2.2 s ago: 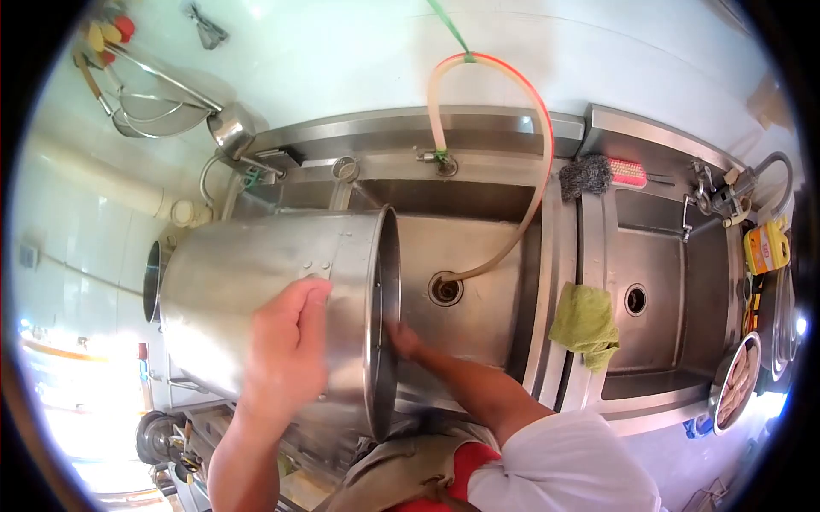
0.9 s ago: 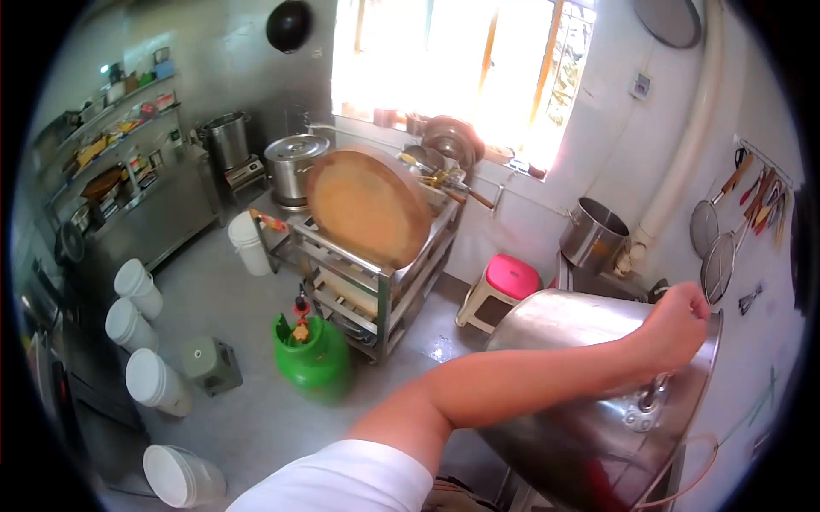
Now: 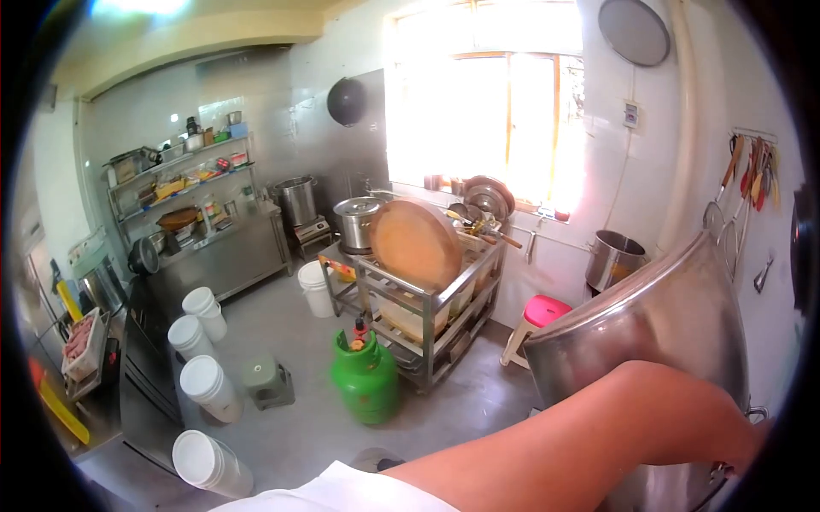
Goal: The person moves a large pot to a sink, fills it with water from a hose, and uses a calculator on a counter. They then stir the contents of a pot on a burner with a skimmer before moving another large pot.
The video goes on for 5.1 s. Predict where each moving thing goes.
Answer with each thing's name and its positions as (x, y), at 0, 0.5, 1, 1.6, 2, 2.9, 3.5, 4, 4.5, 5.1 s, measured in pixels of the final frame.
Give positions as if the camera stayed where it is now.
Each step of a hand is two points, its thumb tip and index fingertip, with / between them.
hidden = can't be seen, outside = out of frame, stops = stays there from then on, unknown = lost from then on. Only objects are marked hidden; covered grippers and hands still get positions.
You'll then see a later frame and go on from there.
large empty steel stockpot: (647, 358) (553, 341) (336, 369) (255, 359) (220, 341) (230, 301) (234, 272) (243, 262) (245, 260) (240, 267)
right hand: (650, 338)/(659, 331) (654, 370)/(660, 364) (447, 367)/(463, 358) (290, 293)/(296, 299) (305, 334)/(308, 343) (300, 312)/(309, 319) (265, 249)/(267, 255) (264, 238)/(265, 240) (265, 235)/(267, 237) (292, 253)/(293, 257)

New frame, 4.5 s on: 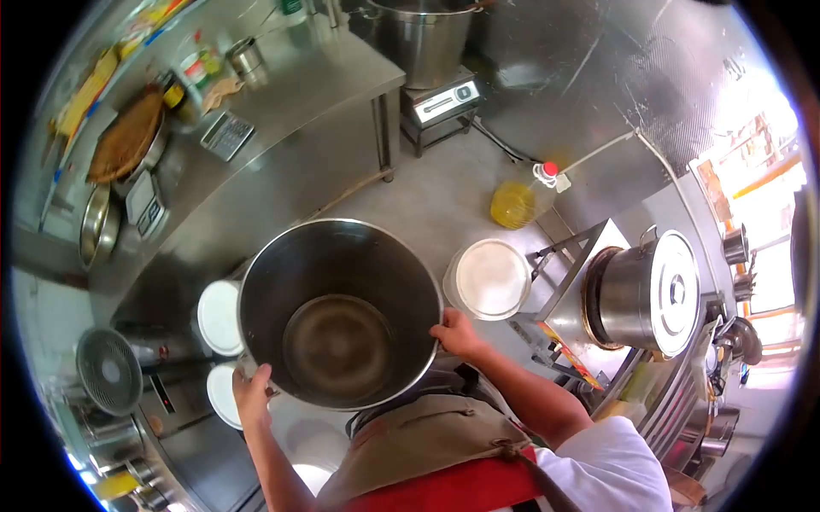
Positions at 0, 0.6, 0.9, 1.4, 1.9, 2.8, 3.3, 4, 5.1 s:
large empty steel stockpot: (338, 315) (313, 295) (314, 327) (321, 305) (424, 247) (495, 229) (502, 217) (502, 217) hidden
white lidded plastic bucket: (488, 279) (488, 279) (488, 282) (479, 238) hidden hidden hidden hidden hidden
left hand: (264, 367)/(250, 360) (272, 321)/(258, 310) (270, 338)/(268, 335) (285, 305)/(287, 311) (376, 238)/(368, 223) (422, 234)/(392, 231) (330, 337)/(334, 341) (253, 265)/(256, 269) (210, 147)/(215, 156)
right hand: (432, 328)/(436, 325) (466, 283)/(465, 287) (496, 319)/(495, 321) (461, 273)/(459, 286) (525, 259)/(519, 259) (570, 240)/(578, 238) (402, 232)/(391, 248) (337, 220)/(347, 230) (217, 112)/(217, 114)

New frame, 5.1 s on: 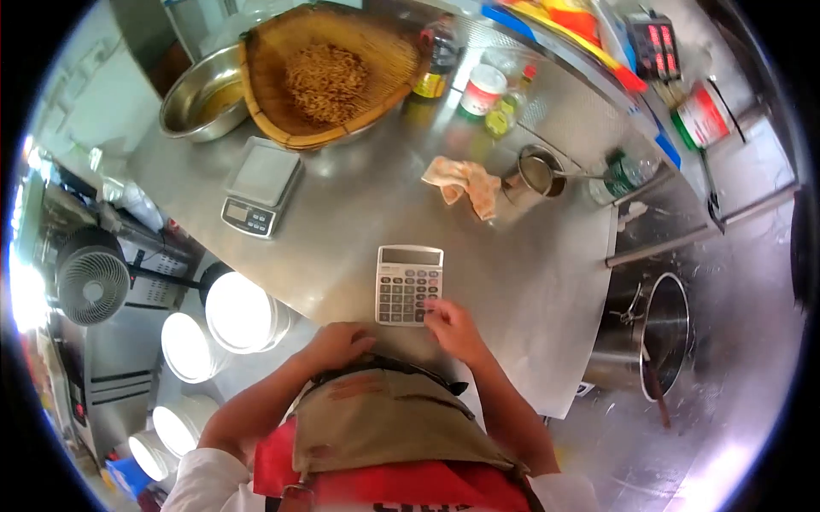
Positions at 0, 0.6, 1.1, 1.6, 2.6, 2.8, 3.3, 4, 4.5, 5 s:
left hand: (373, 338)/(369, 336) (358, 336)/(354, 335) (374, 320)/(362, 314) (365, 313)/(371, 304) (375, 319)/(380, 299) (356, 326)/(359, 316) (362, 322)/(373, 298) (365, 320)/(369, 311) (362, 321)/(360, 317) (360, 324)/(355, 322)
right hand: (427, 315)/(425, 305) (417, 387)/(404, 365) (426, 387)/(415, 378) (426, 371)/(417, 367) (419, 330)/(424, 304) (413, 319)/(419, 292) (398, 333)/(393, 318) (393, 314)/(396, 292) (416, 341)/(416, 331) (413, 343)/(412, 338)

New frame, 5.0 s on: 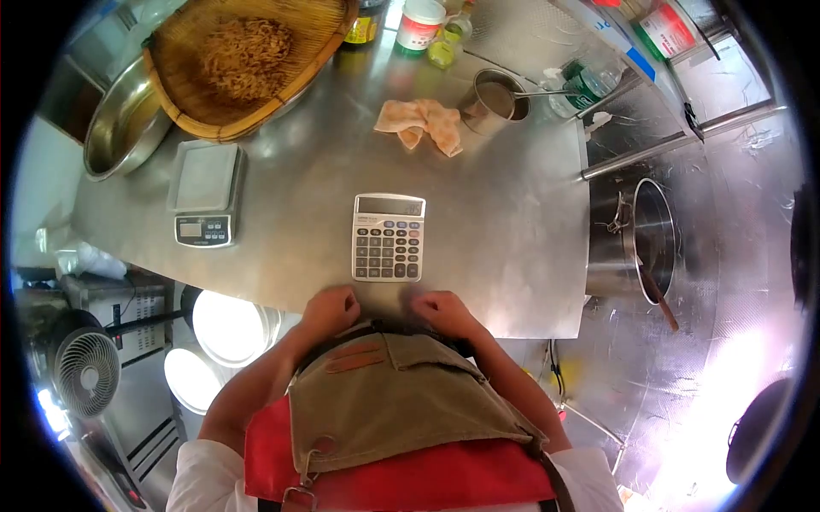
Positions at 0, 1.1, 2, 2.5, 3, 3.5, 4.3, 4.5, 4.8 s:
left hand: (356, 304)/(350, 304) (297, 350)/(308, 364) (310, 340)/(316, 345) (308, 336)/(316, 341) stops
right hand: (417, 307)/(413, 301) (427, 329)/(418, 328) (409, 272)/(406, 245) (395, 287)/(386, 266) (377, 298)/(365, 275) (397, 302)/(381, 276) (399, 293)/(392, 270) (414, 298)/(409, 271) (407, 299)/(405, 286)

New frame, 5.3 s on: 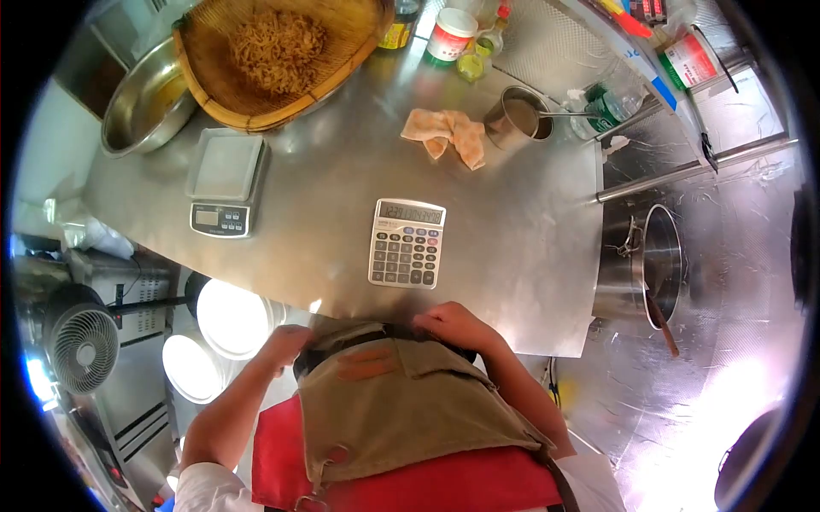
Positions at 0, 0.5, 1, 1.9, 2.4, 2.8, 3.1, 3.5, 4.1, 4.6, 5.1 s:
large empty steel stockpot: hidden (545, 467) (545, 467) (545, 467) (521, 487) (520, 480) (520, 480) hidden hidden hidden hidden
wire skimmer with wooden handle: (661, 319) (661, 319) (661, 319) (661, 319) (661, 319) (661, 319) (661, 319) (661, 319) (660, 298) (674, 288) (672, 296)
left hand: (309, 337)/(308, 340) (350, 335)/(340, 337) (397, 339)/(375, 336) (522, 463)/(517, 460) (490, 465)/(488, 449) (501, 435)/(497, 430) (513, 412)/(504, 409) (555, 365)/(543, 366) (563, 362)/(550, 367) stops
right hand: (419, 322)/(423, 327) (434, 345)/(424, 344) (433, 413)/(426, 404) (525, 489)/(522, 487) outside (511, 498)/(517, 499) (549, 452)/(551, 450) (603, 391)/(601, 391) (658, 315)/(660, 313) (677, 309)/(677, 312) (678, 319)/(676, 320)

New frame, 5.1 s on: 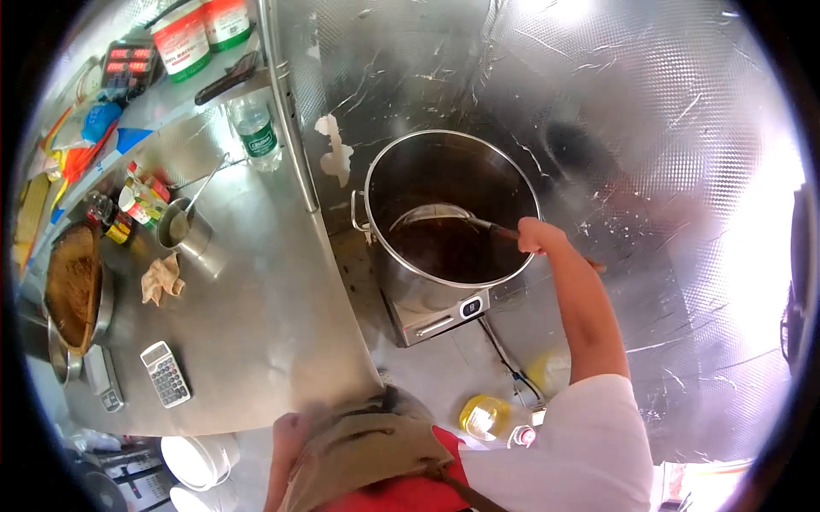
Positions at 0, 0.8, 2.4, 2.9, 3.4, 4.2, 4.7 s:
wire skimmer with wooden handle: (487, 227) (542, 223) (486, 236) (499, 222) (513, 207) (542, 220) (454, 268)
left hand: (306, 418)/(303, 425) (303, 402)/(302, 405) (307, 403)/(308, 403) unknown
right hand: (529, 245)/(531, 246) (566, 321)/(576, 313) (510, 336)/(515, 335) unknown

